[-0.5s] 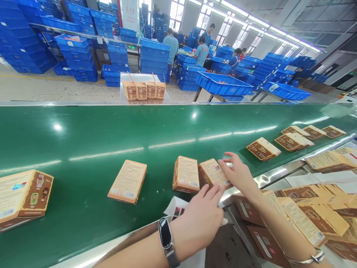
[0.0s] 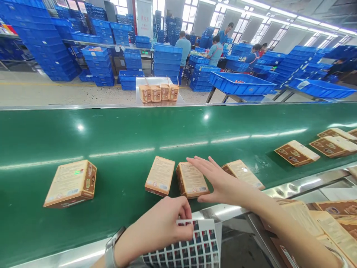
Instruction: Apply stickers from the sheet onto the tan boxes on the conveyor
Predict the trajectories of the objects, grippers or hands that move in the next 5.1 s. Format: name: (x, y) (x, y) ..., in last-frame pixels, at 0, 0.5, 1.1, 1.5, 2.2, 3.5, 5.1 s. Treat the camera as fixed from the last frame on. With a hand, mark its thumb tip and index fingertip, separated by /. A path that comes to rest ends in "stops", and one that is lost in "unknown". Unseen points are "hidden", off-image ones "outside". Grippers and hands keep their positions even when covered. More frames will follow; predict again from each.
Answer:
white sticker sheet: (187, 244) (191, 236) (222, 228) (227, 220) (229, 226) (202, 234) (192, 228)
tan and brown box: (192, 179) (202, 177) (215, 174) (222, 171) hidden (258, 162) (258, 162)
tan and brown box: (160, 176) (160, 176) (160, 176) (160, 176) (209, 166) (214, 170) (225, 166)
left hand: (189, 229)/(190, 227) (196, 221)/(194, 232) (217, 218)/(216, 227) (221, 213)/(219, 218) (221, 217)/(223, 220) (206, 215)/(205, 217) (193, 221)/(187, 217)
right hand: (200, 191)/(187, 160) (209, 213)/(199, 222) (223, 163)/(221, 168) (225, 162)/(224, 168) (214, 176)/(210, 146) (224, 164)/(224, 167) (196, 210)/(200, 217)

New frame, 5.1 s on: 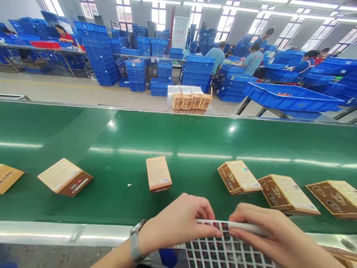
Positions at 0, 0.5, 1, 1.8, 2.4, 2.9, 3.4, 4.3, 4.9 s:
white sticker sheet: (223, 246) (205, 222) (181, 235) (212, 242) (213, 238) (158, 249) (165, 240) (198, 248) (200, 251)
tan and brown box: (158, 173) (158, 173) (177, 176) (195, 175) (247, 178) stops
tan and brown box: (65, 177) (65, 177) (65, 177) (65, 177) (65, 177) (133, 186) (154, 186) (176, 184) (192, 184)
left hand: (226, 239)/(218, 232) (203, 226)/(201, 224) (193, 242)/(190, 240) (208, 234)/(204, 235) (227, 258)/(220, 249) (165, 264)/(164, 256) (166, 228)/(166, 235) (187, 240)/(185, 243) (202, 233)/(198, 236)

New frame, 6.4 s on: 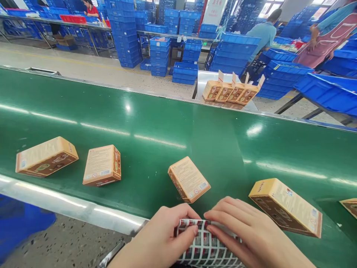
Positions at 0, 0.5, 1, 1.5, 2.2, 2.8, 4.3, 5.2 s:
white sticker sheet: (204, 244) (213, 238) (228, 249) (233, 255) (211, 250) (212, 249) (216, 261) (195, 253)
tan and brown box: (189, 179) (189, 179) (216, 187) (230, 190) (323, 218) stops
tan and brown box: (102, 165) (102, 165) (102, 165) (102, 165) (102, 165) (183, 187) (312, 218) (312, 218)
tan and brown box: (47, 157) (47, 157) (47, 157) (47, 157) (47, 157) (47, 157) (155, 181) (183, 189)
left hand: (196, 228)/(200, 236) (197, 214)/(198, 225) (215, 233)/(218, 236) (230, 237)/(234, 243) (207, 215)/(216, 229) (187, 240)/(198, 236) (193, 263)/(186, 254) (189, 226)/(191, 249)
right hand: (212, 220)/(206, 225) (223, 194)/(223, 198) (220, 172)/(221, 180) (233, 171)/(235, 169) (231, 228)/(212, 223) (189, 168)/(191, 178) (171, 169)/(172, 151) (209, 233)/(191, 230)

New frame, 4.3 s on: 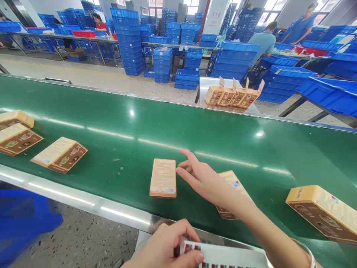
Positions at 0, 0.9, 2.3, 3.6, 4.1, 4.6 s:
white sticker sheet: (223, 257) (202, 246) (234, 263) (181, 242) (164, 248) (178, 255)
tan and brown box: (163, 178) (190, 186) (227, 197) (280, 205) stops
tan and brown box: (59, 154) (59, 154) (59, 154) (59, 154) (164, 185) (173, 188)
left hand: (201, 257)/(193, 250) (196, 220)/(198, 244) (233, 240)/(220, 253) (173, 218)/(167, 236) (163, 240)/(166, 250) (181, 249)/(186, 258)
right hand: (178, 168)/(178, 152) (216, 227)/(198, 224) (234, 182)/(234, 184) (222, 183)/(214, 187) (176, 167)/(172, 169) (186, 178)/(186, 183)

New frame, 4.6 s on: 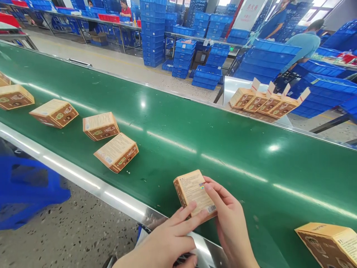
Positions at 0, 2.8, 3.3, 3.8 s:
white sticker sheet: (183, 261) outside outside hidden
tan and brown box: (194, 195) outside stops
left hand: (187, 255)/(192, 266) outside (229, 262)/(217, 266) (199, 259)/(192, 256)
right hand: (205, 184)/(201, 188) outside unknown

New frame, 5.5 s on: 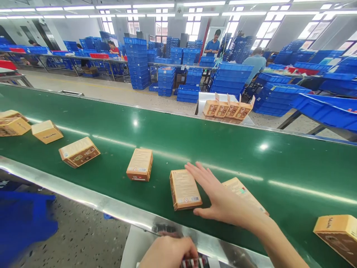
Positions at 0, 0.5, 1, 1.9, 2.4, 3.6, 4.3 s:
white sticker sheet: hidden outside outside outside outside (228, 267) (216, 267)
tan and brown box: (185, 189) (198, 195) (212, 197) (239, 204) (328, 234) stops
tan and brown box: (140, 164) (140, 164) (140, 164) (140, 164) (140, 164) (225, 187) (251, 195)
right hand: (197, 207)/(183, 168) (217, 245)/(210, 258) (231, 193)/(227, 199) (252, 190)/(257, 187) (235, 249)/(222, 242) (233, 179)/(235, 183) (227, 239)/(216, 232)

